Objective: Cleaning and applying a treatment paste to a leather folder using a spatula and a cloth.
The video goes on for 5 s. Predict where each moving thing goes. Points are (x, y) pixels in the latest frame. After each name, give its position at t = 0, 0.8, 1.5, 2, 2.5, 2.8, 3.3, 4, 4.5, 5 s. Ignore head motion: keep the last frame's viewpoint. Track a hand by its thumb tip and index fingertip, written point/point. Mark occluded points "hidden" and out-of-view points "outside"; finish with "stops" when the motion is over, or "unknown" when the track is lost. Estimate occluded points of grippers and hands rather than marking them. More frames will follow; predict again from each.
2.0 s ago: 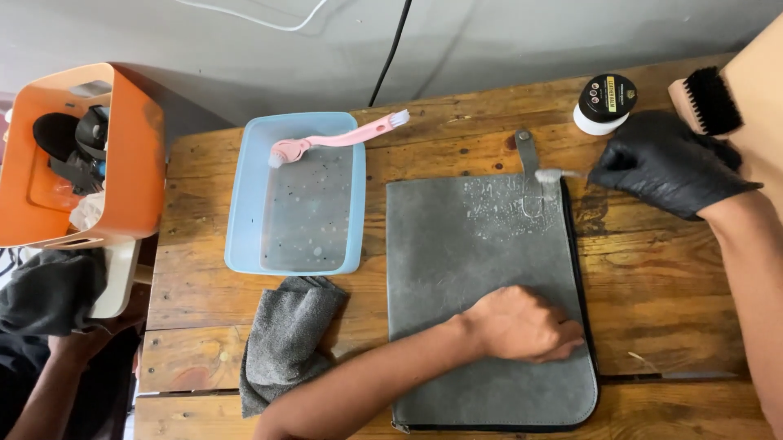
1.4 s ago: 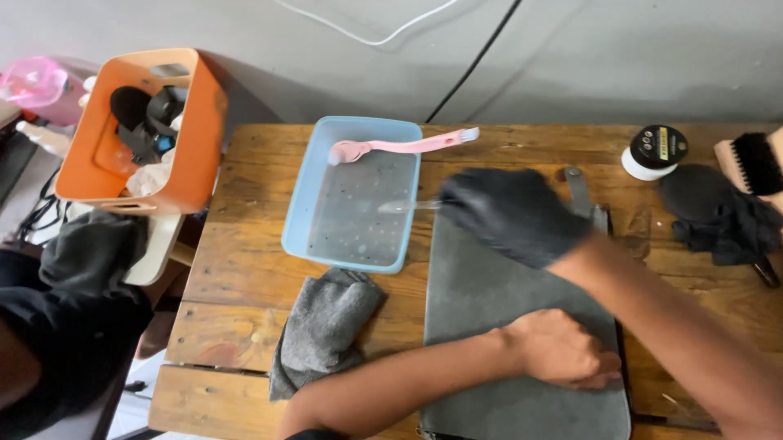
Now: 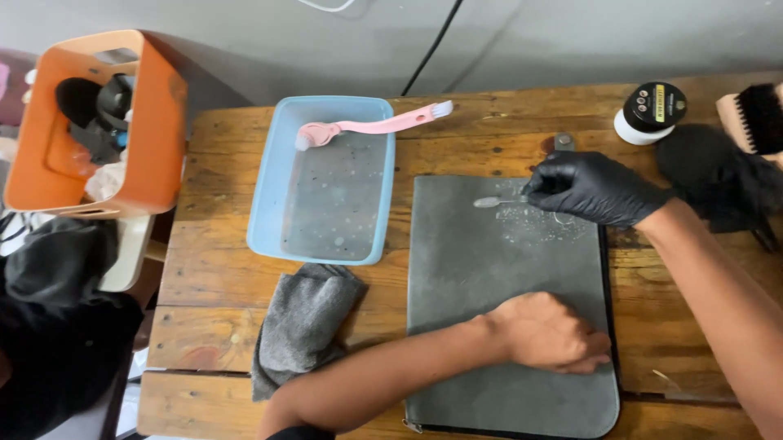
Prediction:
small clear toothbrush: (504, 200) (485, 182) (446, 206) (449, 191) (486, 190) (505, 215) (488, 194) (496, 184) (479, 188) (473, 188)
grey leather zip folder: (509, 303) (510, 299) (511, 300) (513, 302) (547, 309) stops
left hand: (603, 357)/(585, 343) (604, 356)/(588, 341) (605, 358)/(590, 340) (604, 359)/(586, 343) (642, 398)/(630, 362) (652, 384)/(627, 348) (654, 360)/(628, 336) stops
right hand: (529, 204)/(532, 199) (508, 185)/(515, 181) (473, 205)/(477, 202) (459, 187)/(471, 188) (516, 190)/(520, 188) (530, 213)/(538, 209) (512, 196)/(518, 196) (521, 185)/(534, 184) (496, 191)/(507, 188) (503, 187)/(505, 183)

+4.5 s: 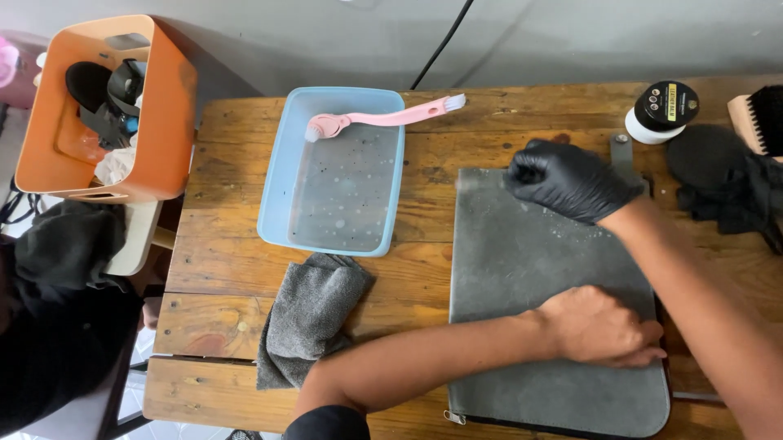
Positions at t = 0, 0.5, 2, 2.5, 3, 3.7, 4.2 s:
small clear toothbrush: (489, 183) (484, 183) (540, 181) (545, 183) (551, 183) (548, 174) (546, 178)
right hand: (506, 187)/(517, 184) (514, 183)/(515, 179) (567, 189)/(577, 188) (575, 187)/(587, 189) (577, 187)/(586, 190) (580, 185)/(584, 185) (574, 193)/(585, 197)

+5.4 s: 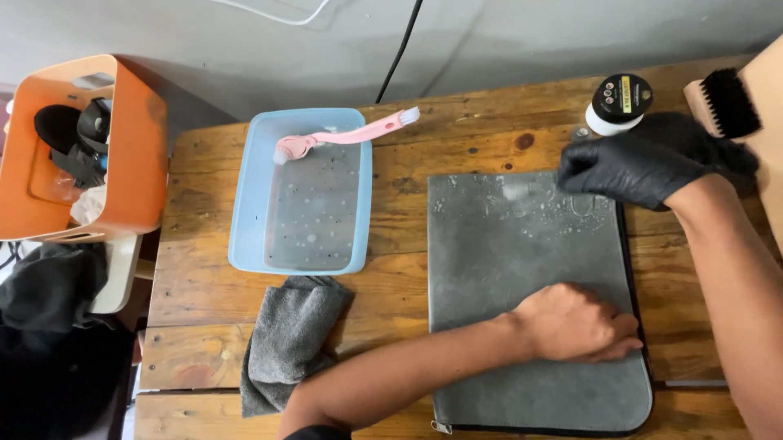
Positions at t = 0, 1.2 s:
small clear toothbrush: (533, 189) (517, 200)
right hand: (589, 183)/(594, 170) (542, 208)/(548, 213)

